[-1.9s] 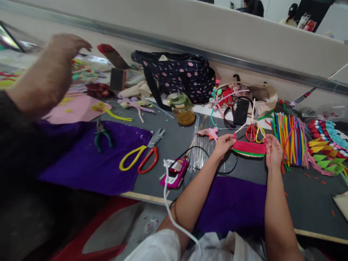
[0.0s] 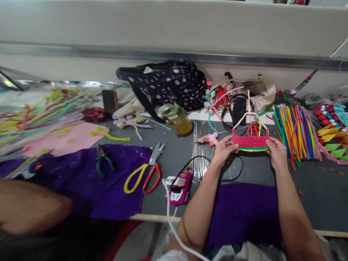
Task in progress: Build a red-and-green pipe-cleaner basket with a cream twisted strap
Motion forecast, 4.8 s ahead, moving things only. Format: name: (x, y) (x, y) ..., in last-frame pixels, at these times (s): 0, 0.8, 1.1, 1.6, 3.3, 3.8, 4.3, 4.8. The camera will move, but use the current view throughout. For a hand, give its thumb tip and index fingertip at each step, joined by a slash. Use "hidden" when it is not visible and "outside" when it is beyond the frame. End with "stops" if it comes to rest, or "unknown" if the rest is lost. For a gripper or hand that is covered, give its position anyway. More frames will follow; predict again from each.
red-and-green pipe-cleaner basket with cream strap: (251, 141) (251, 141) (251, 141) (249, 143) (234, 139) (234, 140) (230, 140) (228, 141)
left hand: (240, 145)/(237, 137) (236, 141)/(238, 139) (239, 146)/(238, 139) (236, 141)/(236, 139) (217, 137)/(221, 135) (217, 137)/(220, 135) (215, 137)/(217, 135) (214, 137)/(215, 135)
right hand: (267, 140)/(266, 138) (267, 140)/(267, 139) (266, 140)/(266, 139) (264, 141)/(265, 140) (243, 103)/(235, 105) (246, 101)/(236, 103) (246, 101)/(237, 102) (245, 102)/(244, 102)

